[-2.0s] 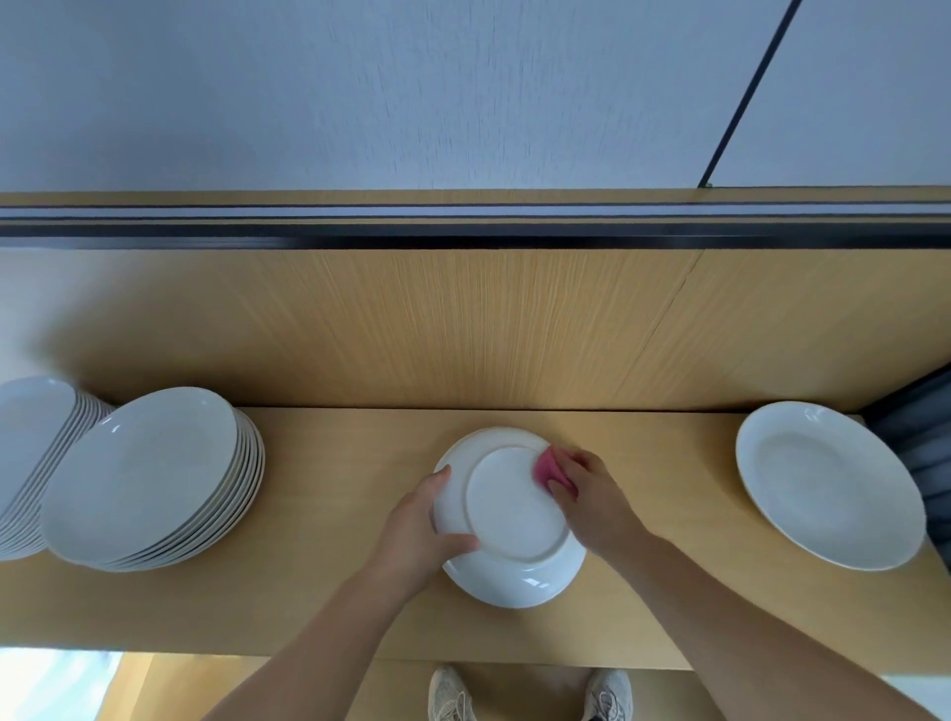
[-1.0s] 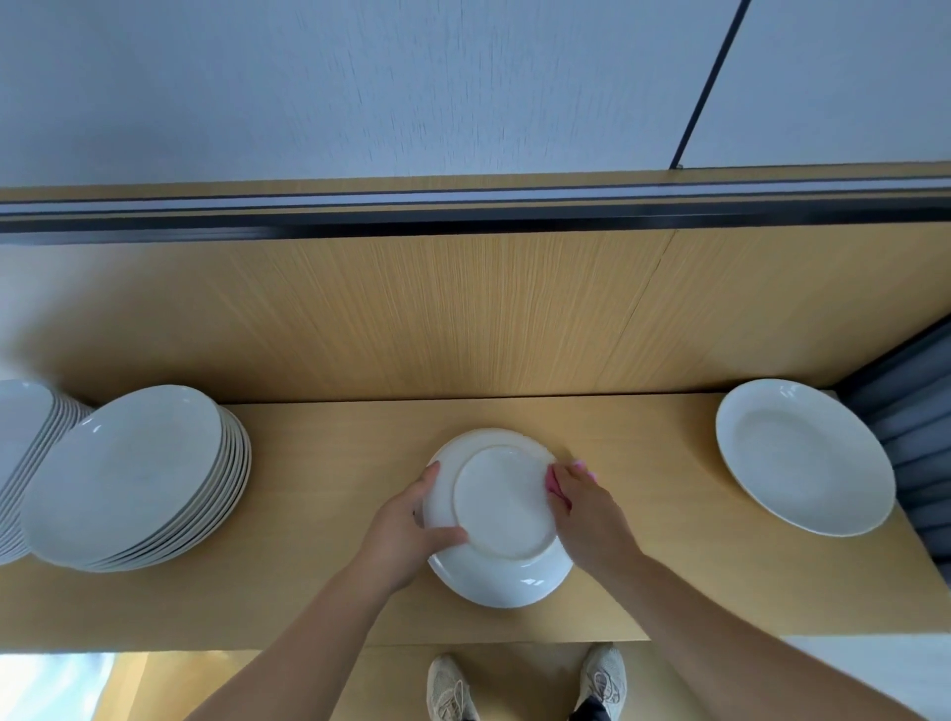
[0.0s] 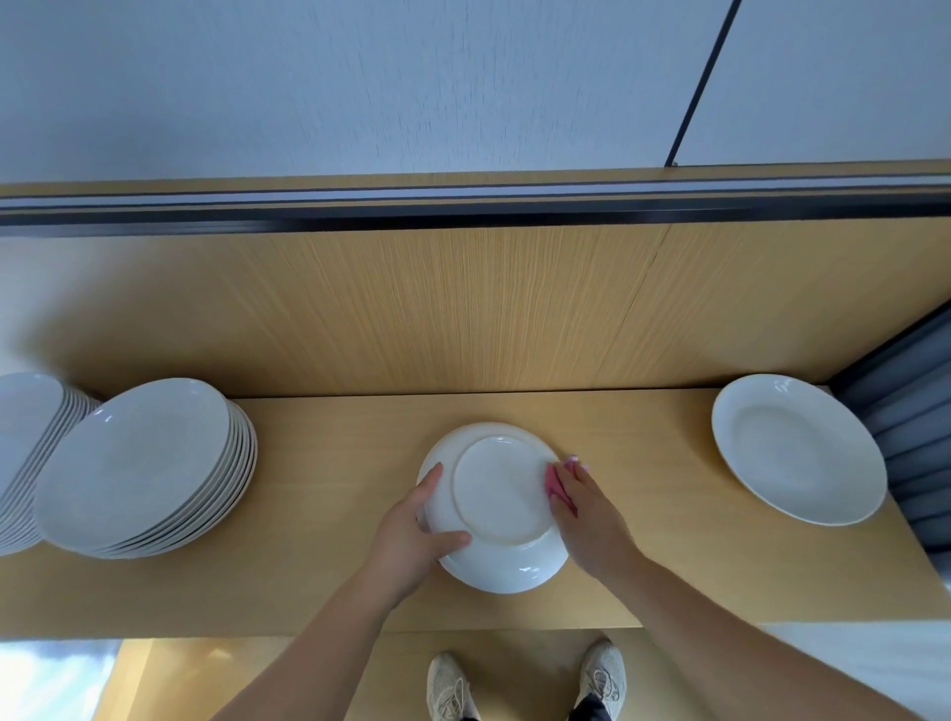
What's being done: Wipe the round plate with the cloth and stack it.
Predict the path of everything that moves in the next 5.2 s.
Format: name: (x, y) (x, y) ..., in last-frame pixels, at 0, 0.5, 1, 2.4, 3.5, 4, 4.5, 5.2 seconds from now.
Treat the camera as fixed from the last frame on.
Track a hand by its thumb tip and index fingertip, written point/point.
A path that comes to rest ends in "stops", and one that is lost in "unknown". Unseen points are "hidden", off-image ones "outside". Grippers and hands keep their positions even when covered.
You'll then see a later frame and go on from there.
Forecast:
round white plate: (496, 507) (493, 509) (492, 504) (490, 491) (519, 456) (296, 454) (93, 488) (96, 471)
pink cloth: (557, 482) (558, 481) (564, 525) (490, 474) (596, 430) (482, 448) (402, 465) (365, 479)
left hand: (471, 543)/(440, 466) (467, 543)/(439, 473) (468, 534)/(436, 470) (470, 522)/(440, 460) (497, 460)/(485, 430) (316, 514)/(327, 475) (139, 543)/(163, 495) (160, 584)/(173, 521)
right hand: (556, 491)/(551, 464) (560, 495)/(549, 466) (555, 534)/(547, 500) (482, 498)/(458, 471) (618, 438)/(581, 425) (511, 454)/(473, 454) (428, 469)/(384, 460) (390, 485)/(347, 474)

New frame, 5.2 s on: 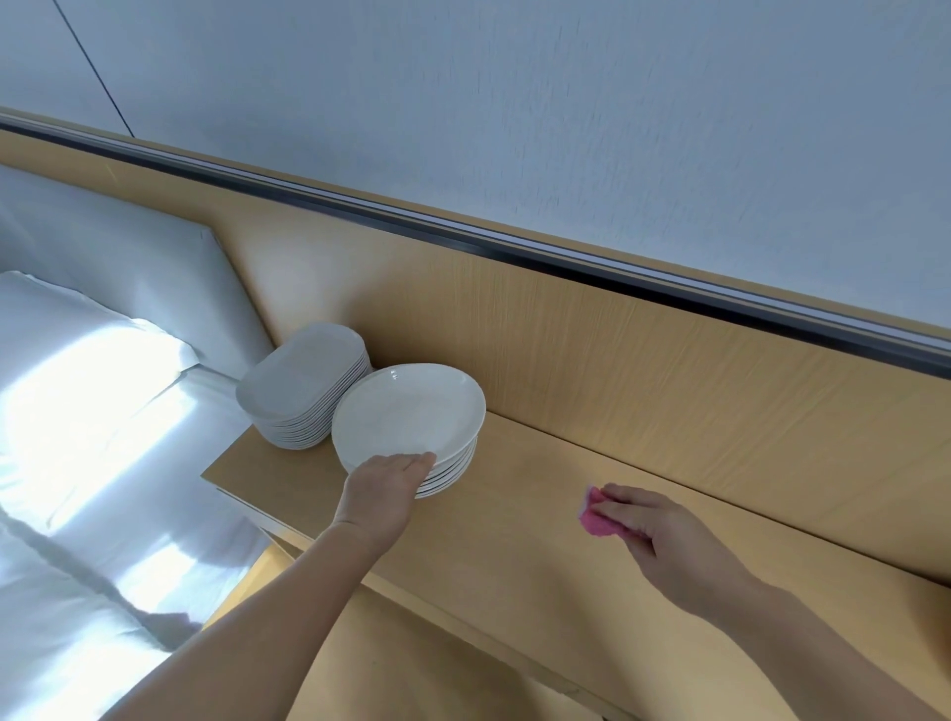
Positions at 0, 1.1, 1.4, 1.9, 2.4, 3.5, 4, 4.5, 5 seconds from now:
round white plate: outside outside outside outside outside (720, 592) (724, 592) (723, 593) (729, 587)
pink cloth: (599, 514) outside outside outside outside (735, 541) (685, 543) (663, 563) (677, 625)
left hand: (393, 523)/(419, 477) (876, 614)/(864, 600) outside outside (881, 615)/(887, 593) (648, 581)/(636, 526) (654, 611)/(633, 529) (651, 608)/(635, 525) (673, 609)/(639, 521)
right hand: (620, 531)/(586, 504) outside outside outside outside (753, 547)/(725, 533) (683, 563)/(692, 518) (665, 577)/(638, 536) (686, 642)/(645, 608)

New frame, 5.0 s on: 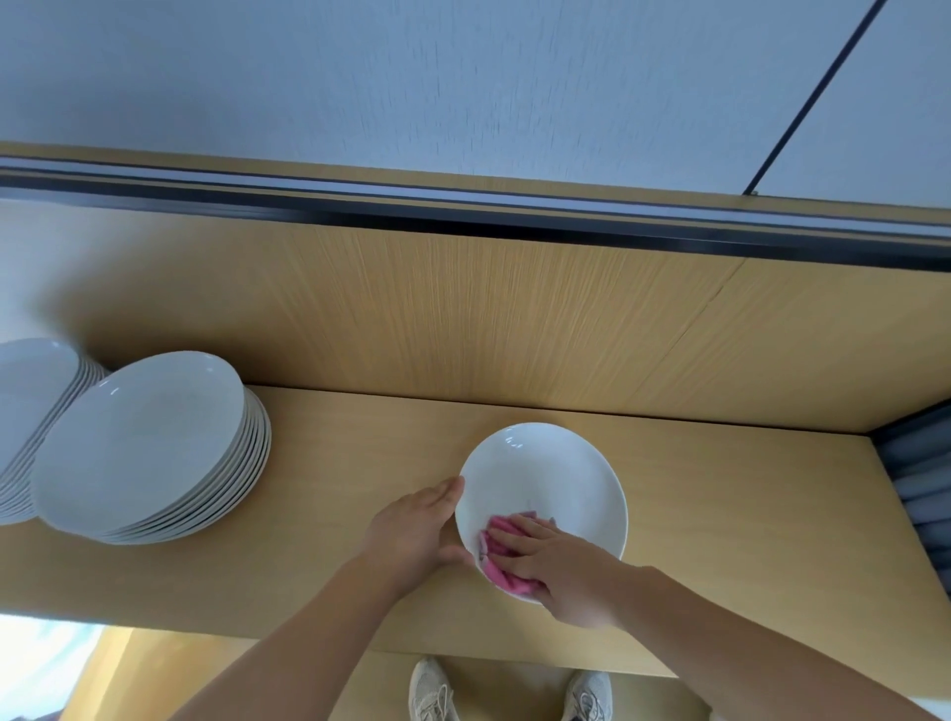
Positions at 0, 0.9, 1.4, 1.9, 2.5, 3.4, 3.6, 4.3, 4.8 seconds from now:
round white plate: (541, 510) (540, 512) (540, 513) (540, 514) (541, 512) (545, 513) (544, 512) (586, 497) (525, 516)
pink cloth: (508, 556) (530, 466) (572, 545) (528, 492) (535, 519) (649, 518) (657, 520) (670, 417) (547, 426)
left hand: (487, 554)/(461, 465) (498, 584)/(483, 577) (490, 626)/(484, 586) (496, 596)/(482, 588) (489, 601)/(481, 574) (600, 585)/(573, 533) (564, 581)/(573, 529) (564, 437)/(562, 440) (498, 491)/(493, 428)
right hand: (516, 570)/(478, 550) (556, 482)/(513, 450) (596, 596)/(561, 539) (540, 465)/(532, 468) (544, 552)/(507, 507) (679, 526)/(633, 519) (684, 528)/(638, 518) (700, 428)/(652, 415) (576, 426)/(529, 422)

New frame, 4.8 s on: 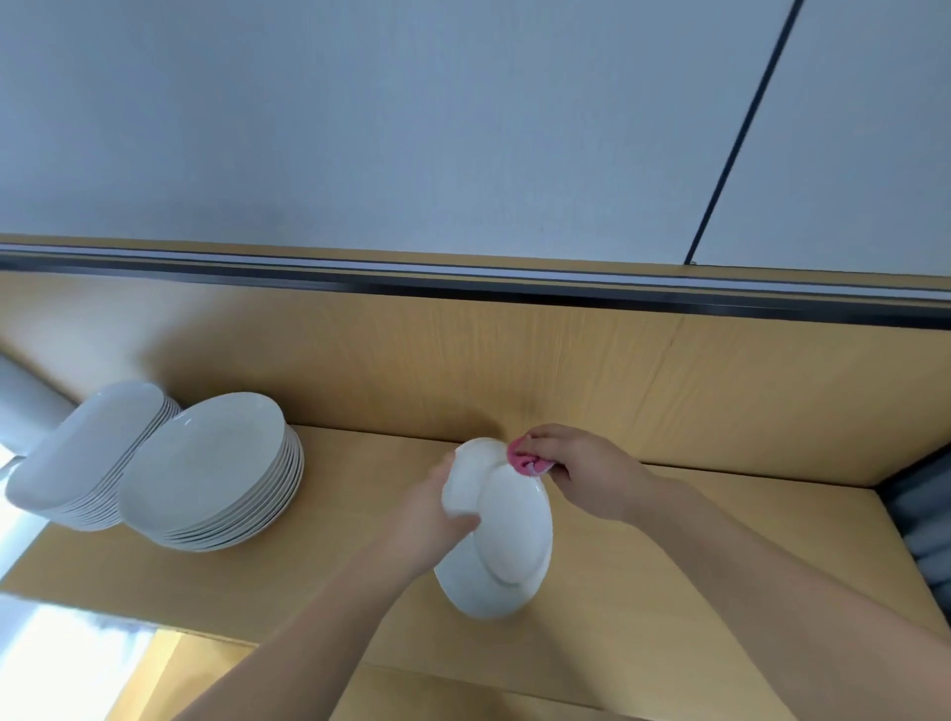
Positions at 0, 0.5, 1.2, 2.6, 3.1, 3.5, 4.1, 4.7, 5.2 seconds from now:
round white plate: (495, 528) (469, 536) (469, 538) (474, 549) (478, 545) (475, 549) (480, 549) stops
pink cloth: (528, 458) (461, 477) (508, 490) (532, 540) (533, 513) (535, 522) (497, 553) (498, 510) (496, 504)
left hand: (479, 510)/(478, 456) (447, 540)/(430, 476) (437, 545)/(416, 481) (441, 563)/(431, 496) (442, 558)/(436, 494) (435, 573)/(434, 502) (440, 570)/(439, 501) (445, 571)/(443, 504) (447, 565)/(444, 501)
right hand: (552, 458)/(511, 453) (453, 505)/(445, 446) (519, 499)/(507, 493) (535, 558)/(519, 531) (548, 533)/(523, 503) (542, 544)/(522, 510) (508, 569)/(490, 533) (512, 517)/(493, 487) (490, 515)/(489, 479)

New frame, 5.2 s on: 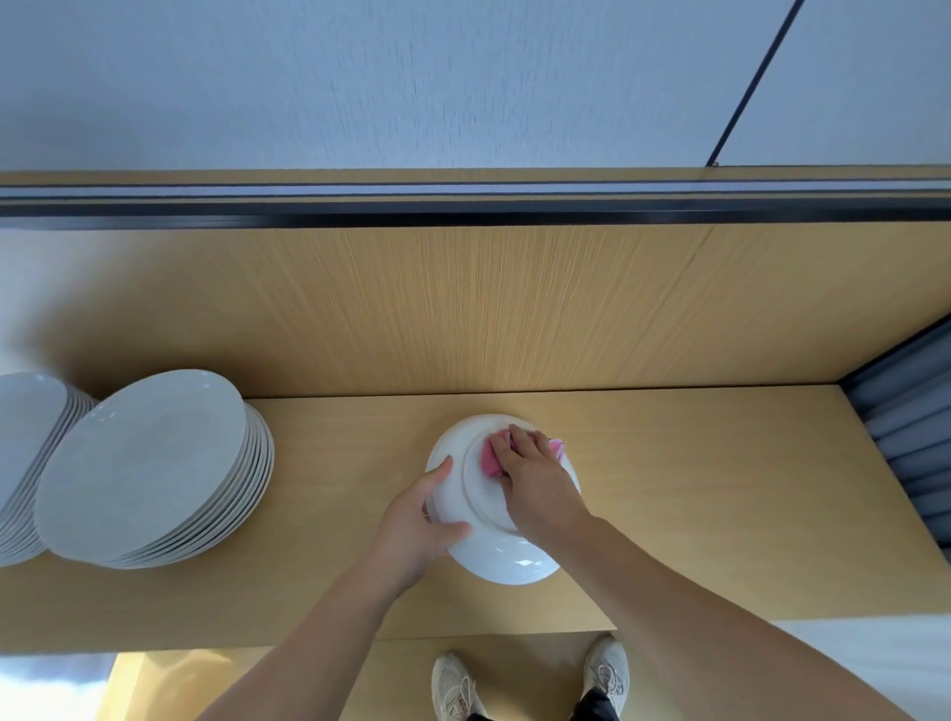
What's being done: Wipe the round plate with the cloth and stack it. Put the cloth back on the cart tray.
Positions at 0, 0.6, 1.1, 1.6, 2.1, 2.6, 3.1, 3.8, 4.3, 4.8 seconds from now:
round white plate: (502, 498) (503, 497) (508, 501) (539, 499) (535, 497) (308, 479) (122, 483) (121, 471) stops
pink cloth: (505, 453) (525, 527) (529, 475) (601, 471) (611, 444) (508, 436) (412, 443) (390, 457) (422, 461) (622, 577)
left hand: (467, 526)/(450, 459) (470, 528)/(454, 459) (476, 528)/(459, 457) (511, 500)/(511, 475) (532, 517)/(515, 475) (317, 551)/(344, 477) (135, 561)/(173, 476) (157, 542)/(179, 478) (287, 520)/(283, 461) (667, 648)/(690, 629)
right hand: (502, 466)/(492, 428) (541, 538)/(507, 529) (539, 483)/(524, 482) (635, 486)/(596, 468) (663, 464)/(618, 444) (537, 467)/(493, 455) (418, 470)/(369, 458) (388, 486)/(340, 471) (421, 495)/(373, 472) (658, 675)/(623, 593)

